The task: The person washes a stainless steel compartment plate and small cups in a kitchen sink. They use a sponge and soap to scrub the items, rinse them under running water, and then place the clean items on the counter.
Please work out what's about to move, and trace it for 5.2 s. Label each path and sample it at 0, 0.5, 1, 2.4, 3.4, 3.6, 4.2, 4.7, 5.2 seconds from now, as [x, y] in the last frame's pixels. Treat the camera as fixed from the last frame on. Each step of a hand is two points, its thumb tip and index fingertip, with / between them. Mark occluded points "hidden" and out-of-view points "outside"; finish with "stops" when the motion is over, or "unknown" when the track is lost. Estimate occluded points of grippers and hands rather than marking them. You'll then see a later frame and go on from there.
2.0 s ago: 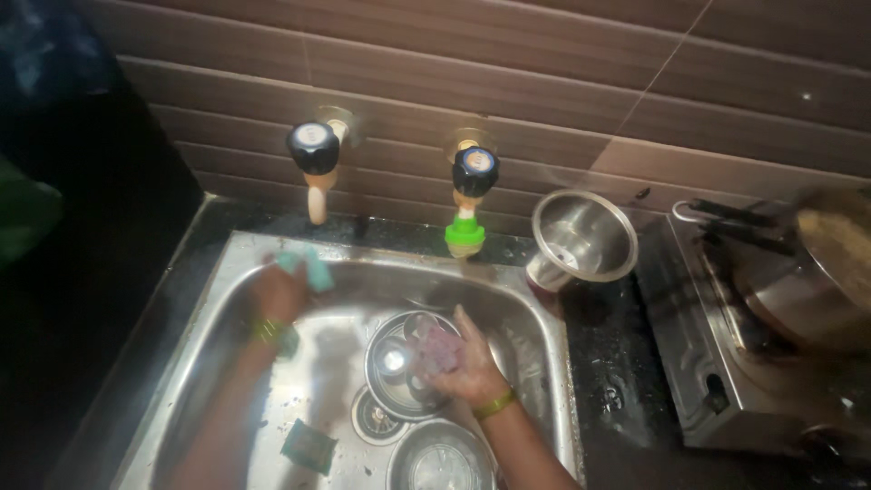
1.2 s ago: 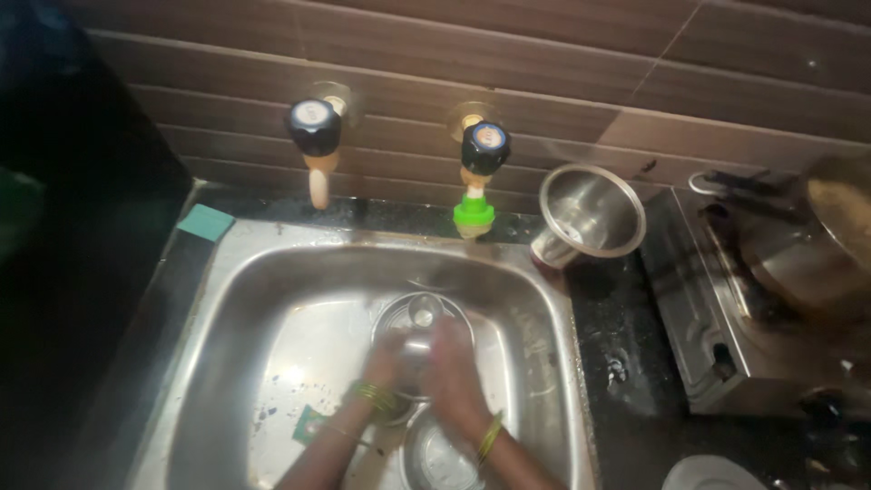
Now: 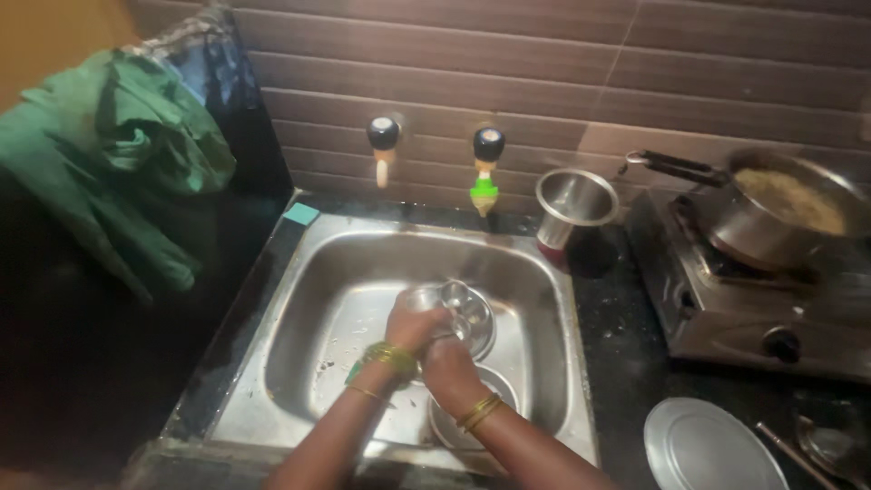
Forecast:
pink scrubber: hidden hidden hidden hidden [423, 294] [448, 361] hidden hidden hidden
small steel cup: [426, 302] [414, 306] [414, 340] [396, 296] stops
small steel cup: [457, 295] [457, 295] [457, 295] [443, 290] [414, 339] [434, 360] [403, 338] hidden hidden
small steel cup: [458, 323] [458, 323] [458, 323] [458, 323] [458, 323] [458, 323] [460, 340] [437, 329] [443, 303]
left hand: [441, 308]/[430, 292] [421, 288]/[431, 282] [414, 326]/[417, 328] [448, 285]/[450, 263] [419, 326]/[425, 332] [429, 348]/[434, 341] [414, 345]/[413, 323] [437, 311]/[447, 326] [455, 317]/[446, 303]
right hand: [427, 335]/[415, 338] [424, 318]/[416, 314] [415, 370]/[414, 356] [436, 308]/[430, 297] [426, 314]/[421, 294] [424, 343]/[425, 324] [455, 345]/[453, 347] [457, 303]/[456, 308] [439, 350]/[432, 353]

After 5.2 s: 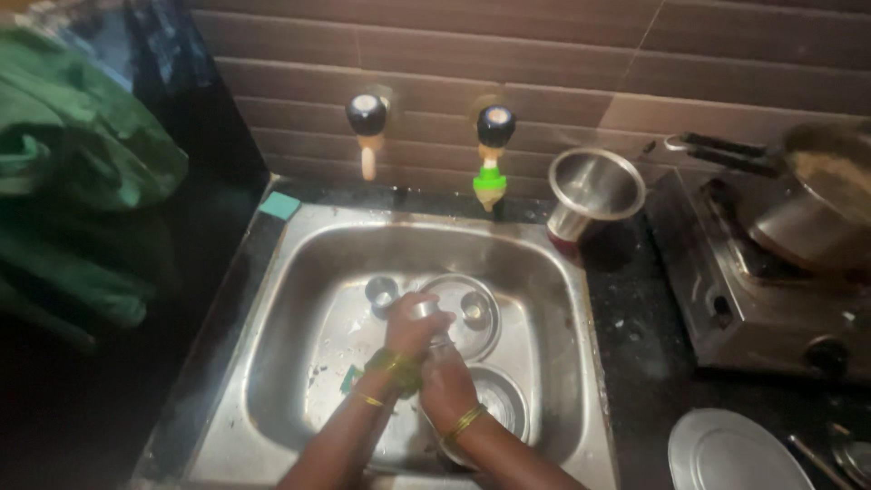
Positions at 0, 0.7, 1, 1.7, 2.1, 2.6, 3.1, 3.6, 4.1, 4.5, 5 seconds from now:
pink scrubber: hidden hidden [463, 310] [454, 355] [464, 302] [432, 337] hidden hidden hidden [486, 318] [497, 308]
small steel cup: [425, 310] [438, 338] [462, 359] [444, 324] [370, 324] [379, 323] stops
small steel cup: [474, 309] [474, 309] [474, 309] [474, 309] [474, 303] [418, 319] [454, 291] [444, 318] [467, 336] [369, 337] [343, 357]
left hand: [439, 326]/[430, 307] [448, 331]/[448, 305] [451, 336]/[469, 346] [438, 326]/[432, 311] [382, 336]/[386, 333] [441, 321]/[439, 303] [451, 283]/[457, 272] [447, 298]/[453, 281] [468, 318]/[474, 319] [386, 341]/[378, 332] [391, 364]/[388, 356]
right hand: [422, 363]/[414, 364] [438, 363]/[437, 355] [472, 277]/[470, 283] [435, 341]/[429, 313] [470, 291]/[468, 297] [430, 330]/[422, 329] [440, 316]/[433, 310] [438, 343]/[428, 340] [459, 364]/[458, 346] [480, 316]/[480, 322] [494, 320]/[497, 311]

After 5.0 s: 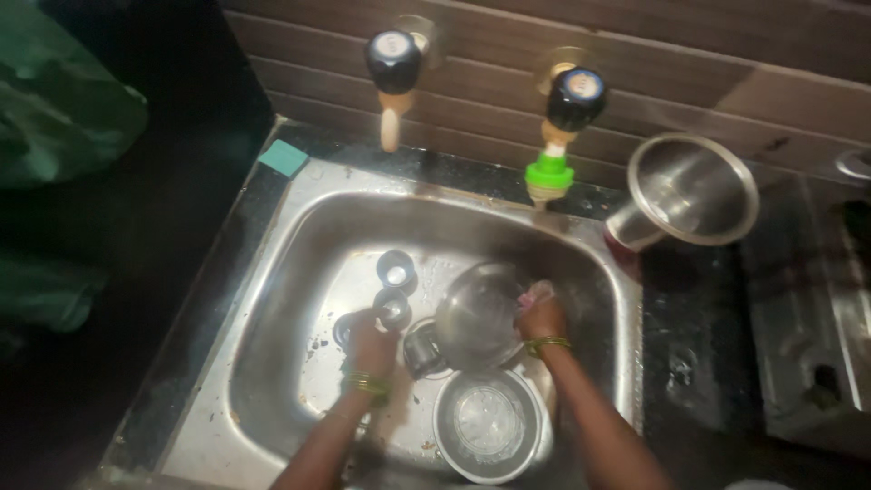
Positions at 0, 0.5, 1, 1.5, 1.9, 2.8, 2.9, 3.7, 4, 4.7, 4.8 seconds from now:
pink scrubber: [532, 297] [513, 354] [460, 375] [507, 364] [448, 400] [490, 329] [492, 328] [505, 323] [509, 321] [553, 369] [541, 378]
rimmed steel plate: [483, 316] [494, 354] [485, 365] [482, 365] [460, 334] [443, 320] [452, 326] [440, 354] [443, 347] [481, 326] [476, 317]
left hand: [403, 340]/[400, 329] [456, 370]/[456, 355] [426, 362]/[419, 330] [440, 377]/[431, 327] [417, 346]/[408, 314] [391, 299]/[414, 297] [397, 298]/[418, 299] [443, 376]/[433, 339] [442, 367]/[434, 331] [468, 385]/[479, 377] [469, 385]/[482, 370]
right hand: [526, 310]/[531, 300] [512, 381]/[507, 371] [465, 401]/[457, 386] [471, 393]/[473, 373] [450, 433]/[448, 388] [463, 313]/[482, 284] [434, 325]/[439, 304] [501, 277]/[491, 268] [515, 275]/[504, 275] [558, 331]/[544, 355] [542, 340]/[540, 354]

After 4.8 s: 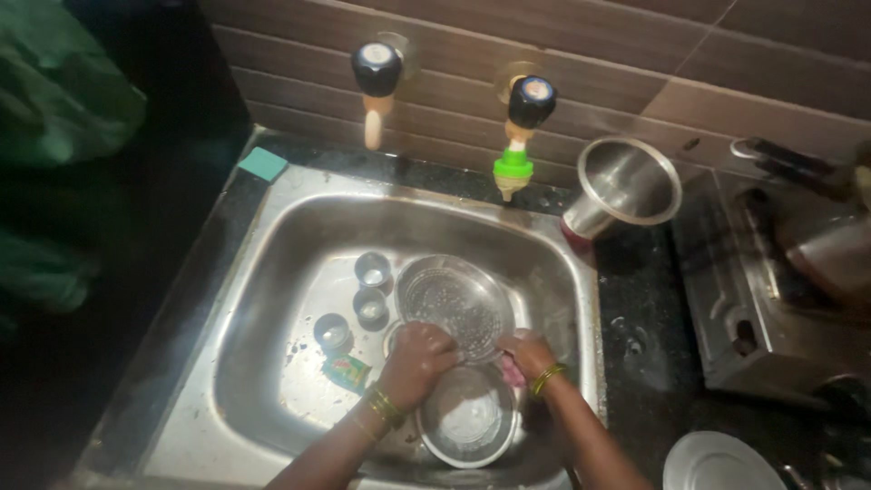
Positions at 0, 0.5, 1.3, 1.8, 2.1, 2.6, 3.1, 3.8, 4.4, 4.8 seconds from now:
teal soap bar: [263, 163] [263, 163] [263, 163] [243, 142] [277, 153] [360, 220] [292, 152] stops
pink scrubber: [512, 367] [514, 392] [417, 314] [348, 258] [344, 261] [370, 256] [268, 179] stops
rimmed steel plate: [452, 308] [443, 307] [378, 263] [320, 253] [319, 259] [322, 255] [393, 281] [476, 269] [511, 278] [494, 280]
shallow steel bowl: [467, 414] [476, 421] [360, 239] [319, 242] [323, 249] [359, 222] [289, 158] stops
dark blue tap knob: [532, 101] [532, 101] [532, 101] [532, 101] [532, 101] [532, 101] [522, 85] [535, 87] stops
left hand: [449, 370]/[461, 355] [388, 311]/[376, 297] [318, 250]/[338, 275] [296, 264]/[291, 274] [293, 268]/[289, 276] [280, 264]/[289, 272] [327, 286]/[323, 240] [419, 255]/[417, 231] [445, 241]/[446, 221] [433, 235]/[440, 219]
right hand: [511, 331]/[510, 345] [505, 367]/[506, 369] [401, 211]/[427, 207] [241, 151]/[250, 120] [268, 162]/[287, 121] [400, 201]/[405, 189] [478, 87]/[487, 77] [554, 133]/[549, 126] [447, 251]/[477, 221] [451, 263]/[460, 234]

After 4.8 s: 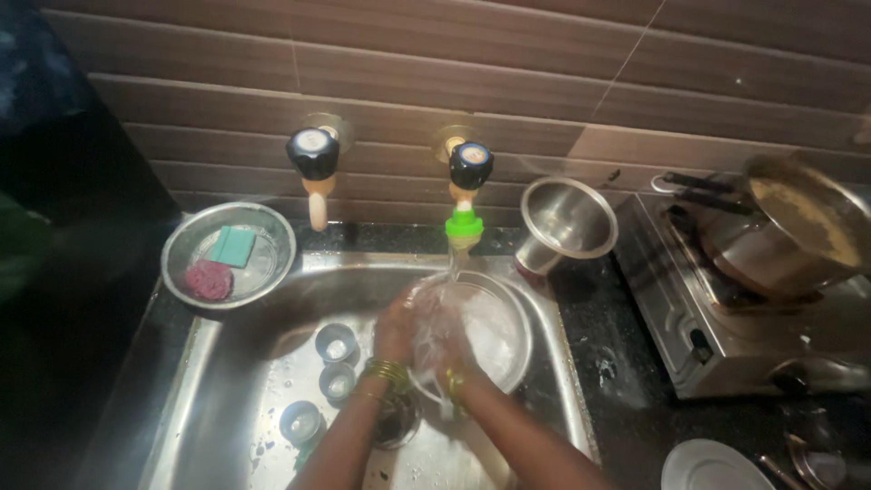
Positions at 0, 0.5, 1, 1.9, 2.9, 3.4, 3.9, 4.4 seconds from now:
rimmed steel plate: [467, 336] [437, 339] [456, 326] [453, 330] [439, 338] [512, 357] [598, 366] [598, 366]
small steel cup: [336, 344] [336, 344] [336, 344] [336, 344] [336, 344] [334, 342] [417, 335] [437, 309]
left hand: [396, 304]/[401, 284] [392, 302]/[406, 294] [405, 312]/[412, 298] [393, 306]/[416, 316] [397, 327]/[387, 303] [381, 352]/[369, 334] [410, 321]/[412, 318] [427, 295]/[436, 284]
right hand: [421, 336]/[424, 301] [444, 403]/[428, 382] [421, 292]/[425, 272] [480, 308]/[490, 289] [398, 412]/[390, 354] [553, 393]/[546, 377] [487, 376]/[504, 329] [425, 311]/[421, 301]

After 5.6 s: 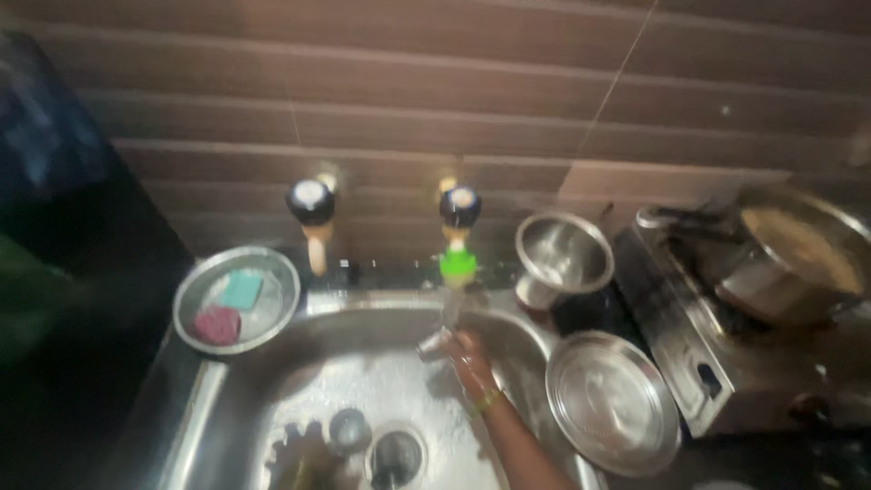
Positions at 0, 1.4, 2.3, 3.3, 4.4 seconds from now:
small steel cup: [437, 346] [561, 377] stops
black stove knob: hidden [768, 388] [755, 384] [758, 381] [747, 411]
left hand: [337, 429]/[318, 408] outside/[530, 477] outside/[517, 479] outside/[514, 477] outside
right hand: [441, 341]/[432, 343] [771, 413]/[801, 414] [749, 393]/[781, 396] [753, 392]/[783, 398] [726, 423]/[757, 410]

